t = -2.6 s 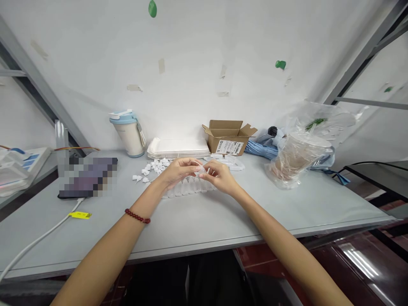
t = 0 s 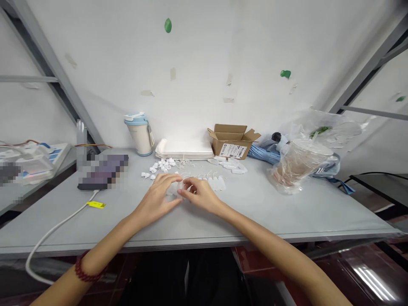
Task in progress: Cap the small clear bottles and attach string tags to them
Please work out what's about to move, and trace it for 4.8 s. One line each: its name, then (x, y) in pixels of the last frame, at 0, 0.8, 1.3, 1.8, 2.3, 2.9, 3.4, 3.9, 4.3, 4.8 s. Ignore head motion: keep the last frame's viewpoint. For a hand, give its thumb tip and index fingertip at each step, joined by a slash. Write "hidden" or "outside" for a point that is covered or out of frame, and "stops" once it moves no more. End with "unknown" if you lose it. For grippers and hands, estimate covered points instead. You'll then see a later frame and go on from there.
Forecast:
small clear bottle: (177, 190) (148, 212) stops
small clear bottle: hidden hidden hidden hidden (211, 163) (189, 163) (192, 165) (196, 162) (196, 164) (200, 164)
left hand: (182, 197)/(185, 180) (154, 220)/(159, 201) (166, 182)/(169, 174) (181, 168)/(183, 174) (170, 160)/(176, 156) (180, 163)/(187, 156) (184, 165)/(190, 159) (191, 174)/(196, 162) (191, 176)/(198, 165) (190, 176)/(197, 168)
right hand: (178, 190)/(180, 188) (153, 214)/(158, 209) (169, 199)/(169, 192) (220, 160)/(216, 158) (215, 164)/(213, 162) (193, 164)/(189, 165) (196, 164)/(195, 166) (198, 162)/(197, 165) (192, 165)/(195, 158) (196, 162)/(198, 161)

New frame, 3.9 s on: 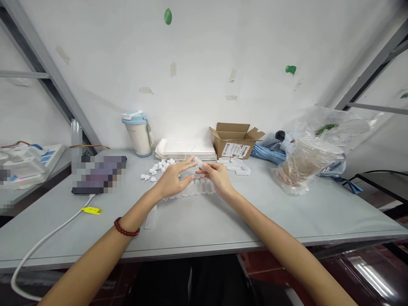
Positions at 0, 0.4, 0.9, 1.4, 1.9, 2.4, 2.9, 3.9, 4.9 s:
small clear bottle: (199, 163) (199, 165) (203, 164) (195, 175) (167, 217) (161, 216) stops
left hand: (195, 176)/(199, 163) (195, 178)/(202, 166) (194, 178)/(201, 169) (196, 184)/(201, 169) (165, 225)/(171, 208) (159, 225)/(164, 207) (156, 223)/(164, 206) (188, 169)/(196, 172) (181, 159)/(184, 159)
right hand: (202, 163)/(201, 166) (196, 167)/(198, 159) (199, 163)/(202, 162) (192, 171)/(196, 172) (168, 214)/(171, 212) (169, 223)/(163, 219) (168, 225)/(161, 219) (227, 165)/(223, 160) (229, 165)/(226, 160)

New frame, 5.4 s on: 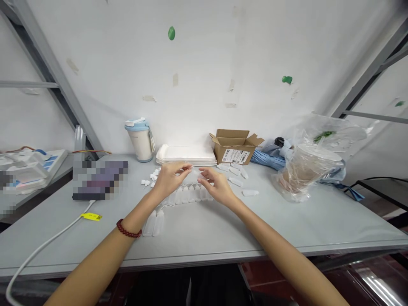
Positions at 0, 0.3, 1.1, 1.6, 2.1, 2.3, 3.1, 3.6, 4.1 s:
small clear bottle: (196, 173) (197, 175) (197, 178) (197, 176) (199, 174) (199, 174) (166, 228) (167, 224) (166, 220)
left hand: (192, 169)/(193, 167) (193, 170)/(196, 170) (194, 174)/(199, 173) (195, 175)/(198, 173) (201, 179)/(201, 172) (202, 185)/(204, 172) (161, 236)/(176, 215) (164, 233)/(172, 217) (167, 230)/(175, 212)
right hand: (199, 179)/(197, 171) (199, 179)/(198, 170) (199, 181)/(196, 173) (199, 178)/(199, 172) (198, 175)/(200, 172) (197, 175)/(201, 174) (173, 224)/(176, 231) (174, 225)/(171, 225) (177, 217)/(173, 217)

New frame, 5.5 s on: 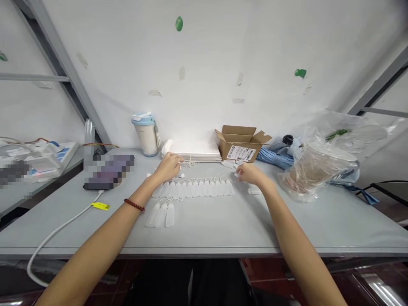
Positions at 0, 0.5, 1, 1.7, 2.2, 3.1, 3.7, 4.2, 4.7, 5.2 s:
small clear bottle: (237, 174) (225, 166) (209, 168) (201, 172) (204, 170) (202, 175) (180, 217) (176, 215) stops
left hand: (179, 163)/(186, 163) (181, 164)/(183, 166) (190, 162)/(191, 163) (198, 169)/(203, 169) (200, 169)/(205, 170) (206, 183)/(209, 171) (178, 226)/(185, 206) (172, 226)/(180, 206) (178, 213)/(180, 192) (178, 157)/(181, 160)
right hand: (241, 179)/(236, 174) (224, 169)/(221, 165) (209, 172)/(206, 168) (202, 175)/(200, 166) (203, 172)/(202, 167) (202, 171)/(202, 172) (181, 216)/(185, 220) (180, 221)/(181, 223) (182, 212)/(183, 214) (229, 164)/(226, 165)

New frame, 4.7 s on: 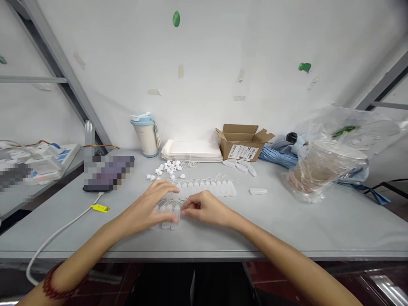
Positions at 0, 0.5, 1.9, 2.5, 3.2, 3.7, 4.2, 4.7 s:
small clear bottle: (258, 191) hidden (226, 164) (206, 171) (205, 171) (204, 175) (205, 175) (209, 176)
left hand: (178, 216)/(180, 194) (178, 158)/(181, 160) (189, 156)/(190, 156) (199, 166)/(200, 163) (202, 167)/(203, 169) (204, 174)/(207, 171) (205, 178)/(206, 161) (211, 189)/(213, 170)
right hand: (181, 214)/(183, 217) (230, 164)/(227, 165) (228, 166)/(233, 165) (207, 177)/(215, 179) (208, 176)/(215, 177) (204, 180)/(208, 171) (205, 176)/(208, 174) (209, 172)/(212, 172)

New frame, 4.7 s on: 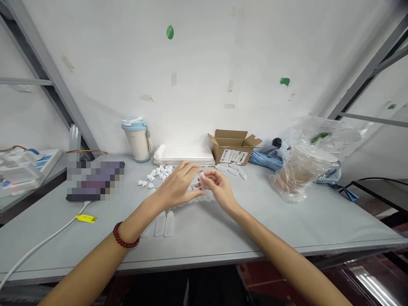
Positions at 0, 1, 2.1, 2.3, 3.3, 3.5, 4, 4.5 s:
small clear bottle: (202, 179) (177, 223) stops
small clear bottle: hidden hidden hidden (223, 167) (219, 170) (214, 176) (219, 175) (220, 173)
left hand: (204, 193)/(207, 174) (173, 231)/(183, 215) (180, 169)/(183, 171) (179, 172)/(186, 174) (183, 165)/(184, 167) (188, 166)/(187, 167) (189, 169)/(190, 169) (190, 169)/(191, 170)
right hand: (202, 176)/(205, 175) (186, 229)/(183, 225) (208, 179)/(207, 182) (229, 167)/(226, 166) (225, 174)/(220, 172) (220, 171)/(217, 171) (216, 177)/(211, 172) (224, 174)/(219, 173)

